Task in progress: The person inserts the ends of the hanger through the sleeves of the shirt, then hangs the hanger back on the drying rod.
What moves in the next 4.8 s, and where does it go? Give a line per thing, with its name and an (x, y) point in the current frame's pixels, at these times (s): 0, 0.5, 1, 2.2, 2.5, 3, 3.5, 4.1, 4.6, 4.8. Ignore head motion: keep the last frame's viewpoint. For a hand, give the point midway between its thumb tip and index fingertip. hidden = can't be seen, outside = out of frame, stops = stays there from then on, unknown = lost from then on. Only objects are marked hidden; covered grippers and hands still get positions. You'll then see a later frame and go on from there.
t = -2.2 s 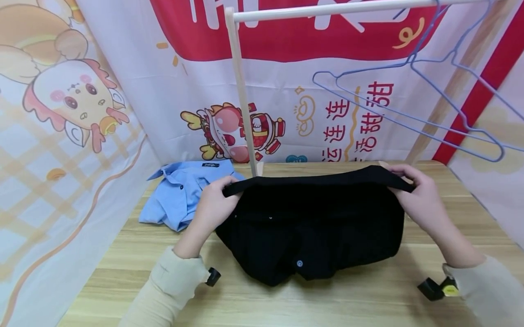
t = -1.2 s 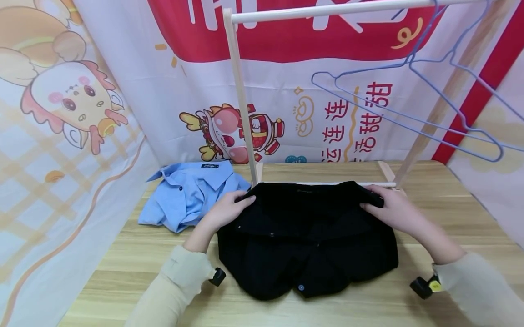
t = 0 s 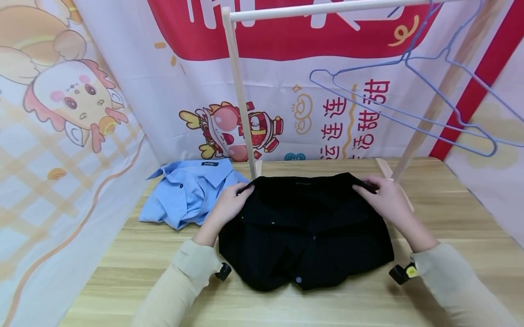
left hand: (250, 186) (251, 191) (249, 190) (255, 197) (253, 191) (254, 193) (248, 179) (250, 193) (252, 187) (251, 182)
right hand: (351, 183) (346, 180) (359, 171) (365, 172) (365, 174) (363, 180) (366, 178) (359, 180) (334, 200) (340, 202)

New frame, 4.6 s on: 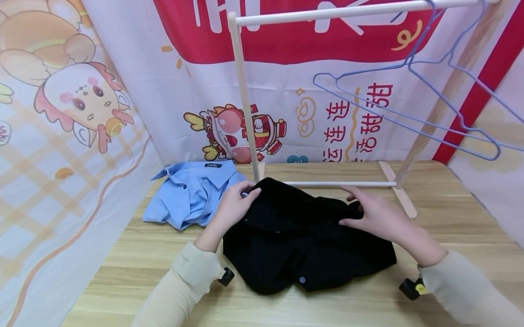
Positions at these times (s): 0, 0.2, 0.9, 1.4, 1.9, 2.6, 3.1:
right hand: (337, 202) (342, 204) (347, 208) (350, 200) (360, 185) (392, 151) (439, 117)

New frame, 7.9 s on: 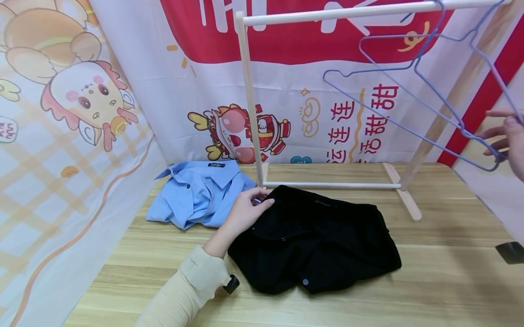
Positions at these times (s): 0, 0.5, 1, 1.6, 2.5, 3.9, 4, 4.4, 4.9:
blue wire hanger: (458, 82) (464, 106) (469, 125) (457, 143) (457, 173) (403, 196) (395, 198) (378, 210) (358, 209)

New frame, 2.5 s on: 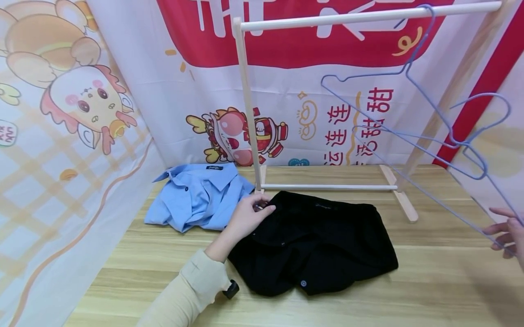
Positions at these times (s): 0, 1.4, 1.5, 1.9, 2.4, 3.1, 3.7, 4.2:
blue wire hanger: (450, 174) (398, 196) (390, 199) (374, 210) (354, 210) (351, 205) (348, 204) (343, 205)
left hand: (270, 205) (271, 206) (271, 206) (268, 203) (263, 201) (254, 194) (251, 189) (251, 189)
right hand: (495, 211) (453, 222) (449, 223) (430, 233) (411, 228) (408, 226) (407, 222) (405, 221)

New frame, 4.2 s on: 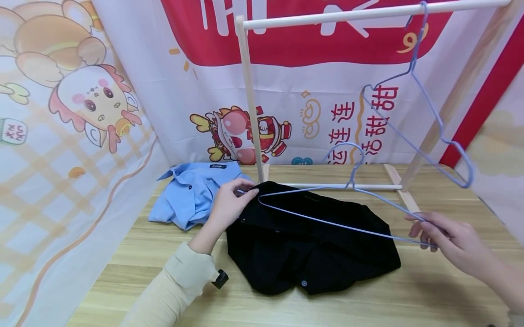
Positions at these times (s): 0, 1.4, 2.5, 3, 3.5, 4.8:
blue wire hanger: (346, 204) (331, 208) stops
blue wire hanger: (412, 109) (412, 109) (412, 109) (412, 109) (402, 109) (332, 102)
left hand: (254, 187) (262, 196) (266, 203) stops
right hand: (409, 221) (392, 219) (397, 205) (435, 188) (429, 173) (407, 139)

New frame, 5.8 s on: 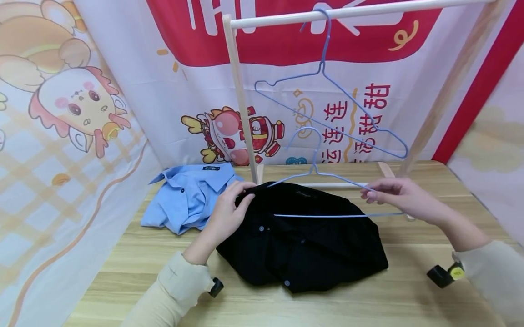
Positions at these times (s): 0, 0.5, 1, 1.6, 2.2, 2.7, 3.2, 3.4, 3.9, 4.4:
blue wire hanger: (314, 193) (312, 196) (310, 199) (308, 205) (291, 215) (288, 217) stops
left hand: (252, 190) (251, 190) (257, 195) (257, 194) (262, 193) (261, 198) (246, 206) stops
right hand: (363, 192) (364, 195) (365, 197) (361, 201) (344, 209) stops

